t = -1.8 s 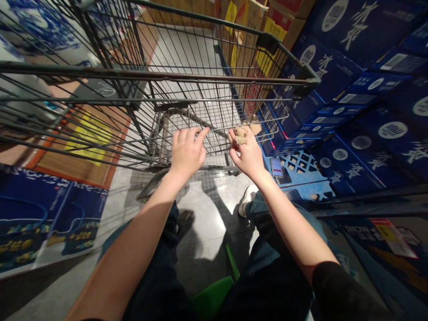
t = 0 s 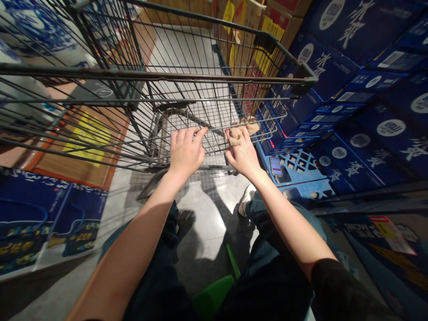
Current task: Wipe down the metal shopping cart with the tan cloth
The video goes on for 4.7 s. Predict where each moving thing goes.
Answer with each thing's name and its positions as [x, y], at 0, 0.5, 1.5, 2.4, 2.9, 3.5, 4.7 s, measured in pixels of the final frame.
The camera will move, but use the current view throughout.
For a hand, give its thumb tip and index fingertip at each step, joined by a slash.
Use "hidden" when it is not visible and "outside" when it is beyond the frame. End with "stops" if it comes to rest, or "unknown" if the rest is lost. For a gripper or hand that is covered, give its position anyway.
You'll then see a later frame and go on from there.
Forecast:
tan cloth: [241, 133] [240, 137] [241, 135] [244, 138] [233, 139] [232, 134] [258, 132]
right hand: [228, 151]/[223, 133] [228, 153]/[224, 136] [230, 149]/[224, 138] [230, 149]/[227, 146] [222, 152]/[217, 141] [220, 151]/[215, 134] [243, 147]/[240, 130]

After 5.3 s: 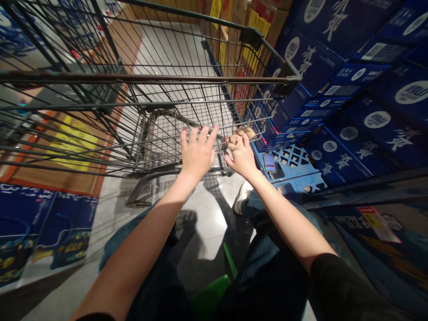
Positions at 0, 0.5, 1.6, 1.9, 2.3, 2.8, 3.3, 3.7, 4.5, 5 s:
tan cloth: [239, 137] [243, 135] [240, 139] [237, 141] [240, 142] [245, 143] [240, 141] [240, 138] [243, 137] [244, 146]
right hand: [227, 152]/[226, 138] [230, 150]/[226, 135] [230, 152]/[226, 139] [230, 154]/[226, 144] [235, 147]/[226, 137] [237, 150]/[229, 139] [232, 151]/[224, 139] [233, 145]/[225, 139] [234, 147]/[224, 142] [233, 159]/[226, 156]

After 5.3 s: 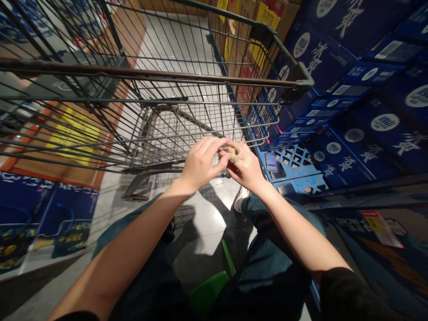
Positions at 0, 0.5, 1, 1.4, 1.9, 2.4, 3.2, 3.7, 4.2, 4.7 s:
tan cloth: [231, 153] [230, 156] [233, 146] [248, 137] [250, 135] [260, 129] [249, 140] [258, 134] [237, 141] [263, 133]
left hand: [225, 156]/[229, 142] [230, 157]/[231, 146] [224, 156]/[227, 139] [208, 151]/[218, 129] stops
right hand: [224, 163]/[216, 154] [227, 162]/[228, 134] [237, 151]/[233, 144] [245, 145]/[241, 142] [248, 144]/[243, 134] [255, 140]/[252, 130] [247, 146]/[246, 142] [253, 142]/[253, 139] [236, 147]/[233, 145] [254, 142]/[256, 134]

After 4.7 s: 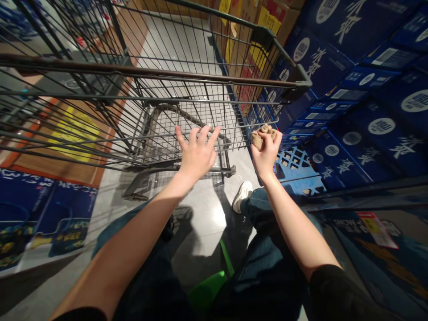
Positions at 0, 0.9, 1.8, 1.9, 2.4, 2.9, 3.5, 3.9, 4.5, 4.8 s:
tan cloth: [262, 135] [258, 132] [256, 132] [249, 136] [240, 141] [248, 138] [267, 129] stops
right hand: [254, 143]/[255, 136] [250, 142]/[256, 124] [248, 148]/[240, 139] [244, 149]/[235, 143] [235, 150]/[230, 149] [246, 144]/[242, 143] [260, 140]/[259, 133] [262, 139]/[261, 131] [271, 141]/[276, 124] [273, 141]/[269, 129]

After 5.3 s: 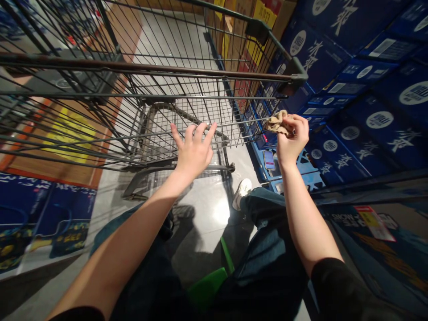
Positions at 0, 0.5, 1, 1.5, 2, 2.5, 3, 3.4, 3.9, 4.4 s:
tan cloth: [278, 123] [261, 130] [258, 130] [255, 132] [252, 133] [250, 134] [239, 137] [236, 137] [225, 140] [227, 138]
left hand: [209, 151]/[216, 124] [208, 151]/[216, 124] [208, 149]/[215, 124] [207, 149]/[214, 124] [207, 150]/[213, 124] [208, 152]/[214, 124] [206, 150]/[215, 124] [202, 149]/[216, 124] [203, 147]/[217, 126] [188, 149]/[203, 143]
right hand: [276, 132]/[275, 125] [266, 136]/[262, 132] [259, 137]/[256, 138] [254, 142]/[252, 139] [246, 142]/[244, 140] [245, 143]/[244, 143] [237, 145]/[238, 149] [232, 148]/[229, 148] [220, 148]/[218, 150] [227, 146]/[227, 147]

